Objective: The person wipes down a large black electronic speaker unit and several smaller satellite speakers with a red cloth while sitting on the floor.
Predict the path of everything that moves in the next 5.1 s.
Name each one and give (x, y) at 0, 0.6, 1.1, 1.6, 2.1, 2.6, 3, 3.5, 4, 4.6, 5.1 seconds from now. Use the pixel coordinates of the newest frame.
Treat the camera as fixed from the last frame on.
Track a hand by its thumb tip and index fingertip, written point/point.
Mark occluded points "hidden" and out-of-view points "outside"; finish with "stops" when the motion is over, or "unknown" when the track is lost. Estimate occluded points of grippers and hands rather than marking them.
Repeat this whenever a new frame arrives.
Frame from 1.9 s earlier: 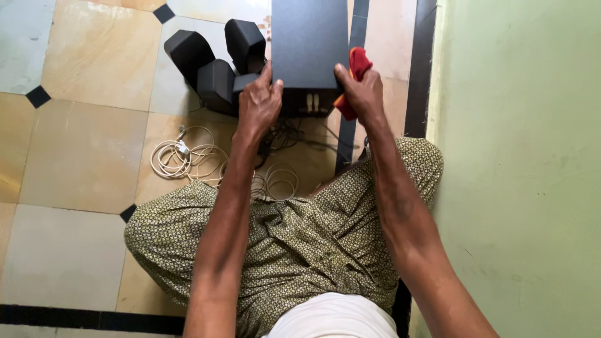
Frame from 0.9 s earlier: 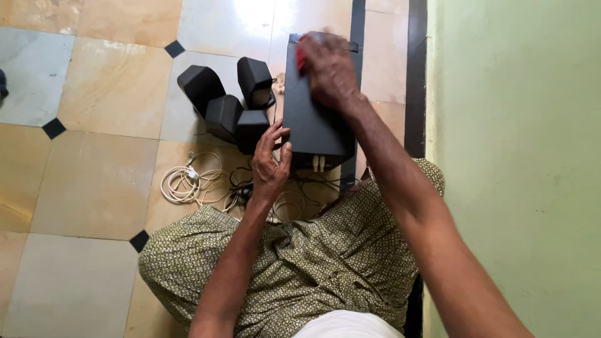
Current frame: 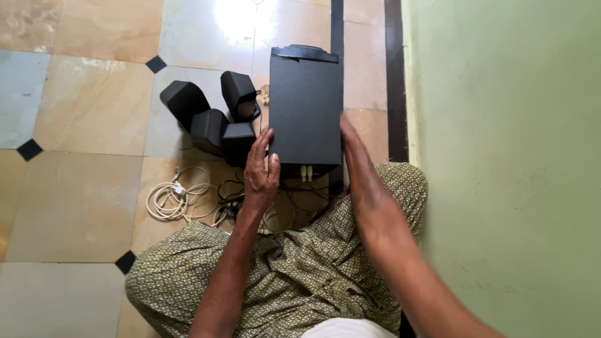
red cloth with yellow stripe: (338, 124) (328, 122) (316, 96) (295, 134) (319, 112) (312, 123) (302, 58) (294, 90) (273, 132) (271, 101) (273, 83)
left hand: (273, 153)/(269, 128) (280, 154)/(278, 135) (288, 160)/(286, 142) (272, 157)/(253, 116) (291, 107)/(266, 82) (282, 150)/(270, 123) (283, 149)/(269, 127) (296, 168)/(275, 138) (263, 195)/(265, 199) (274, 204)/(270, 202) (275, 202)/(271, 202)
right hand: (322, 104)/(317, 107) (335, 115)/(332, 88) (321, 115)/(332, 105) (325, 118)/(317, 111) (351, 101)/(354, 85) (293, 138)/(302, 103) (286, 62)/(289, 34) (283, 102)/(280, 77) (276, 173)/(269, 144) (269, 155)/(265, 132) (268, 93)/(258, 78)

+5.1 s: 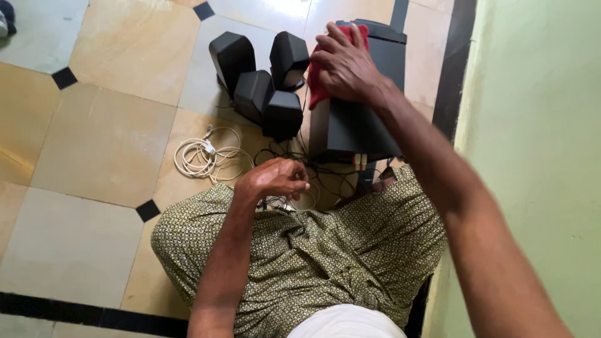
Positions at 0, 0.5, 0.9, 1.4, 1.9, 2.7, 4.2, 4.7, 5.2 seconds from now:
red cloth with yellow stripe: (329, 61) (331, 105) (364, 53) (362, 74) (373, 105) (382, 126) (366, 28) (314, 62) (320, 81)
left hand: (307, 184)/(302, 183) (310, 164)/(310, 160) (311, 134)/(316, 122) (394, 116)/(380, 79) (375, 101)/(362, 68) (370, 94)/(364, 70) (363, 82)/(344, 45) (365, 146)/(358, 144) (369, 149)/(365, 134)
right hand: (322, 71)/(313, 54) (317, 127)/(338, 101) (368, 68)/(374, 42) (351, 107)/(373, 66) (389, 119)/(388, 96) (372, 118)/(362, 121) (349, 50)/(365, 19) (312, 104)/(316, 80) (306, 128)/(298, 106)

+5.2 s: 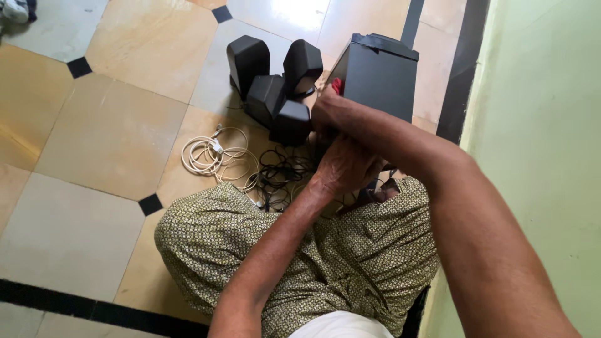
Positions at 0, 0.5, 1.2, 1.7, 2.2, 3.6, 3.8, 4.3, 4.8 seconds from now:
red cloth with yellow stripe: (335, 87) (346, 51) (353, 158) (323, 175) (352, 170) (357, 174) (379, 181) (374, 119) (400, 28)
left hand: (384, 159)/(381, 144) (388, 159)/(378, 151) (341, 118)/(352, 124) (344, 121)/(353, 129) (345, 122)/(350, 133) (347, 130)/(351, 132) (347, 133)/(346, 121) (348, 132)/(340, 105) (341, 129)/(330, 104)
right hand: (318, 132)/(311, 110) (354, 76)/(348, 47) (342, 173)/(354, 158) (319, 177)/(315, 171) (354, 188)/(357, 177) (364, 190)/(367, 192) (393, 193)/(391, 194) (372, 135)/(374, 104) (403, 35)/(407, 32)

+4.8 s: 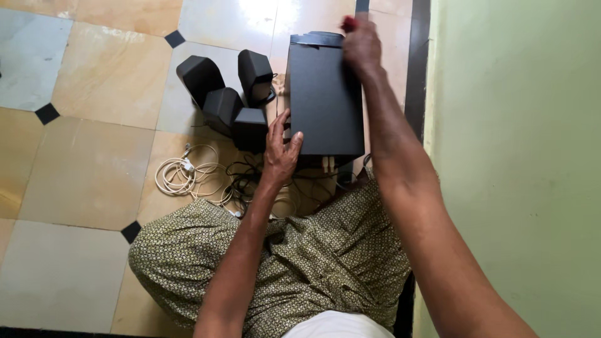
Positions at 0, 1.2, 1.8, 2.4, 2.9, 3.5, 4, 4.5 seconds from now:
red cloth with yellow stripe: (349, 24) (304, 67) (304, 69) (304, 105) (303, 141) (276, 158) (270, 160) (269, 168)
left hand: (300, 132)/(287, 110) (304, 136)/(290, 112) (305, 132)/(292, 121) (304, 136)/(257, 134) (305, 185)/(288, 153) (250, 137)/(234, 109) (244, 146)/(239, 122) (249, 160)/(243, 122)
right hand: (353, 30)/(358, 27) (312, 88)/(305, 59) (287, 111)/(293, 104) (279, 126)/(285, 125) (326, 141)/(310, 146) (287, 143)/(280, 143) (272, 139)/(256, 141) (281, 152)/(267, 154)

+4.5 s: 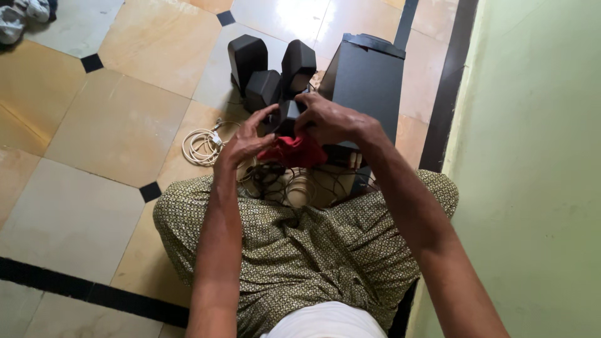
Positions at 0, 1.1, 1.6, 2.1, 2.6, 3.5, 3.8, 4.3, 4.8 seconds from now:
red cloth with yellow stripe: (296, 150) (329, 169) (324, 193) (315, 184) (330, 65) (286, 120) (280, 136) (294, 158) (291, 164)
small black satellite speaker: (290, 116) (270, 98) (244, 105) (260, 113) (254, 110) (266, 99) (287, 99) (299, 119) (285, 125)
left hand: (275, 141)/(276, 105) (254, 99)/(254, 84) (216, 94)/(242, 87) (232, 96)/(257, 91) (225, 97)/(254, 89) (249, 99)/(260, 95) (265, 104)/(269, 105) (282, 126)/(279, 119) (282, 146)/(283, 107)
right hand: (309, 137)/(296, 136) (358, 148)/(353, 138) (319, 165)/(313, 167) (308, 154)/(302, 158) (324, 69)/(330, 57) (284, 148)/(275, 145) (292, 152)/(285, 152) (310, 160)/(302, 162) (315, 162)/(306, 165)

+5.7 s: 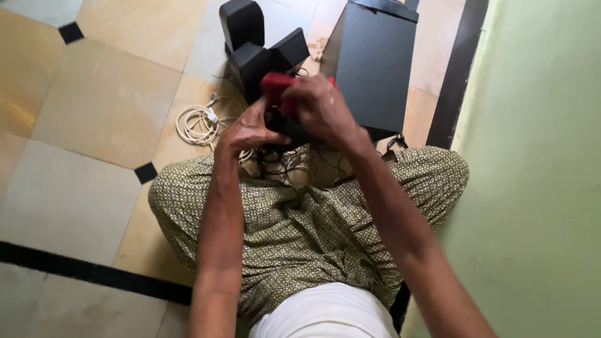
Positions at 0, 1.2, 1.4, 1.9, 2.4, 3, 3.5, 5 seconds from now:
red cloth with yellow stripe: (282, 90) (300, 128) (287, 143) (318, 115) (305, 85) (294, 112) (294, 100) (302, 74)
small black satellite speaker: (286, 122) (272, 83) (274, 78) (273, 84) (274, 96) (265, 101) (260, 101) (282, 102)
small black satellite speaker: (289, 51) (289, 51) (289, 51) (289, 51) (289, 51) (289, 51) (289, 51) (287, 33)
left hand: (289, 145)/(285, 96) (268, 94)/(262, 55) (273, 93)/(264, 60) (272, 95)/(260, 67) (261, 95)/(271, 73) (237, 76)/(253, 70) (229, 78)/(257, 73) (275, 105)/(259, 76)
right hand: (296, 98)/(286, 94) (306, 127)/(303, 100) (295, 156)/(284, 134) (321, 131)/(318, 117) (300, 104)/(302, 74) (296, 124)/(292, 94) (293, 106)/(290, 79) (287, 40)/(312, 20)

